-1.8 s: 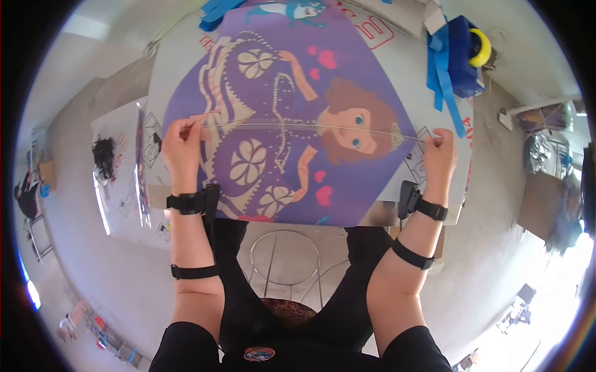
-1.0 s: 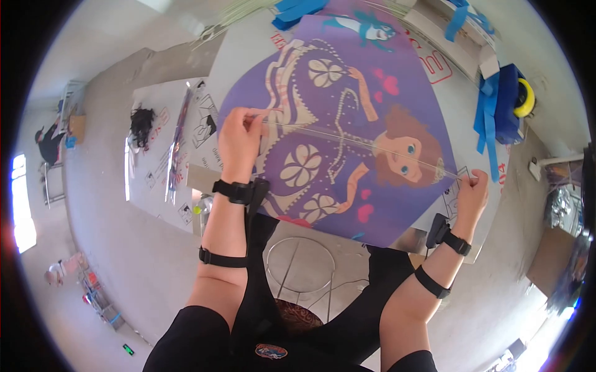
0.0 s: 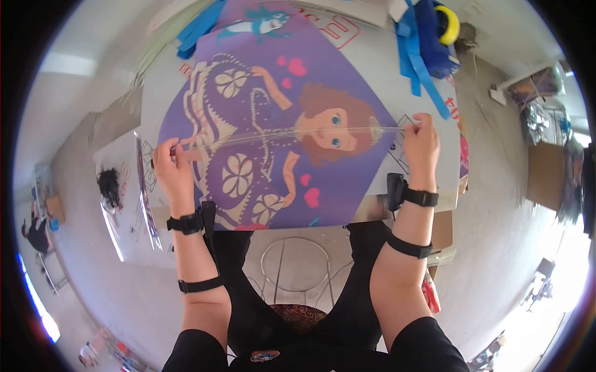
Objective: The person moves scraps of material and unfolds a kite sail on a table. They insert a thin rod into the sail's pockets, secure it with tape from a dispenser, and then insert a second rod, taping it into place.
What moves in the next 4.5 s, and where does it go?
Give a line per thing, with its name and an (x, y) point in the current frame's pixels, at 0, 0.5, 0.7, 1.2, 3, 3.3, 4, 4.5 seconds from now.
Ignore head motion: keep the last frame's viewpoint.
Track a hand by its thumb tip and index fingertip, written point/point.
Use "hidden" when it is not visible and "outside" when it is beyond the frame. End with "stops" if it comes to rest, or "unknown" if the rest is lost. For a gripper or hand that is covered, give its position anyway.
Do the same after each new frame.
purple princess kite sail: (270, 130) (271, 126) (267, 129) (270, 133) (137, 239) (142, 142) (221, 109) (263, 117)
thin rod with clear tape strip: (284, 132) (323, 129) (311, 131) (290, 136) hidden hidden (190, 129) (191, 168)
left hand: (180, 149)/(177, 140) (385, 156)/(393, 126) (398, 156)/(395, 125) (325, 159)/(319, 125) unknown
right hand: (410, 127)/(416, 119) (411, 128)/(418, 120) (409, 128)/(416, 119) (409, 127)/(416, 119) (308, 158)/(304, 150) (267, 224)/(265, 221) (269, 209)/(272, 209) (261, 251)/(260, 253)

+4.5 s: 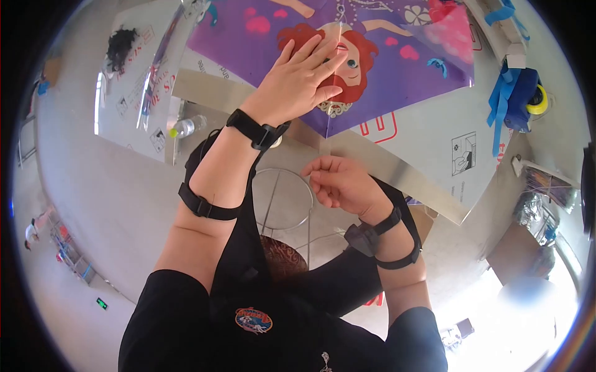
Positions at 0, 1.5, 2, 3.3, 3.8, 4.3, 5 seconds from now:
purple princess kite sail: (359, 46) (363, 72) (366, 71) (368, 8) (382, 5) (362, 7) (357, 53)
thin rod with clear tape strip: (337, 37) hidden hidden (346, 23) stops
short piece of clear tape: hidden hidden hidden hidden (528, 126) (481, 123) (327, 137)
right hand: (315, 174)/(308, 176) (324, 142)/(328, 140) (325, 137)/(333, 133) (526, 141)/(525, 138) (534, 127)/(530, 127) (502, 146)/(503, 143) (331, 151)/(326, 153)

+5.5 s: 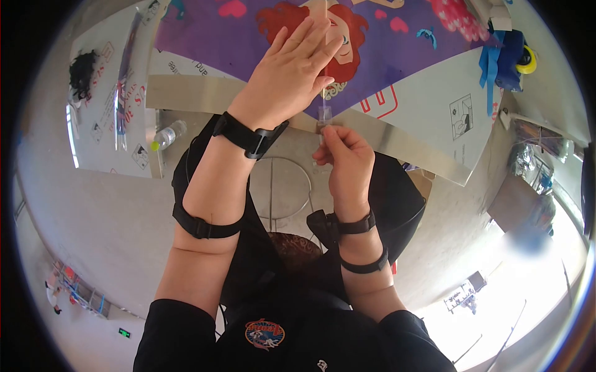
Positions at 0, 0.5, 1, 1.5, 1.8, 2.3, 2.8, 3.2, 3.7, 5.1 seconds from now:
purple princess kite sail: (349, 37) (355, 38) (350, 45) (340, 50) (339, 47) (336, 40) outside (342, 18) outside outside
thin rod with clear tape strip: outside outside outside outside outside outside outside (340, 5) hidden outside
short piece of clear tape: (324, 118) (323, 119) (320, 125) (314, 129) (315, 130) (317, 127) hidden hidden hidden hidden
left hand: (326, 74)/(343, 37) (331, 103)/(348, 46) (325, 107)/(336, 50) (320, 112)/(334, 57) (320, 112)/(335, 58) (322, 114)/(340, 55) (294, 140)/(323, 74) (289, 151)/(337, 132) unknown
right hand: (330, 129)/(324, 134) (329, 128)/(323, 133) (325, 136)/(321, 140) (315, 141)/(312, 142) (316, 146)/(313, 143) (323, 145)/(319, 139) (369, 218)/(368, 206) (402, 286)/(406, 280) unknown

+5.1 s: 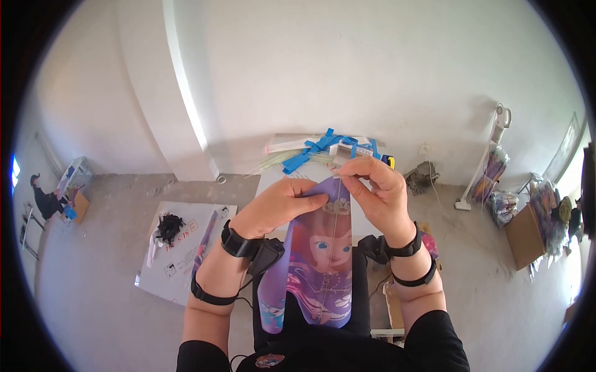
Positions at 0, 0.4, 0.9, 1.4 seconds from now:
purple princess kite sail: (317, 256) (310, 255) (305, 252) (302, 252)
thin rod with clear tape strip: (332, 246) (331, 248) (326, 242) (321, 242)
right hand: (347, 180)/(346, 172) (345, 186)/(342, 179) (346, 186)/(348, 168) (334, 182)/(333, 167)

